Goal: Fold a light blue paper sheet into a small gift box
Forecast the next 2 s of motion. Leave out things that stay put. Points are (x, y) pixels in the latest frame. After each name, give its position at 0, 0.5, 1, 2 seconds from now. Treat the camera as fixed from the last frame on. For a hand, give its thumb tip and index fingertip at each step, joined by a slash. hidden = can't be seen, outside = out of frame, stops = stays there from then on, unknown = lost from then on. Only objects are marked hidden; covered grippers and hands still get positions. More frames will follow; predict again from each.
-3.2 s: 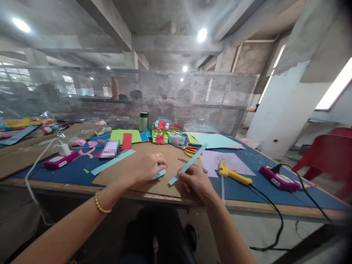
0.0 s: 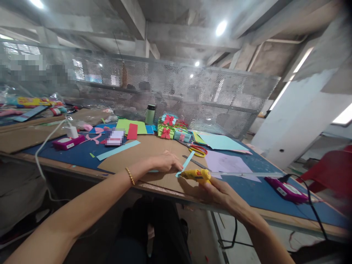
folded light blue paper box: (155, 170) (155, 170) (155, 170) (158, 160)
yellow hot glue gun: (198, 175) (214, 171) (239, 175) (243, 177)
right hand: (202, 183)/(200, 188) (219, 177)/(211, 182) (238, 178)/(240, 177) (186, 166)/(182, 167)

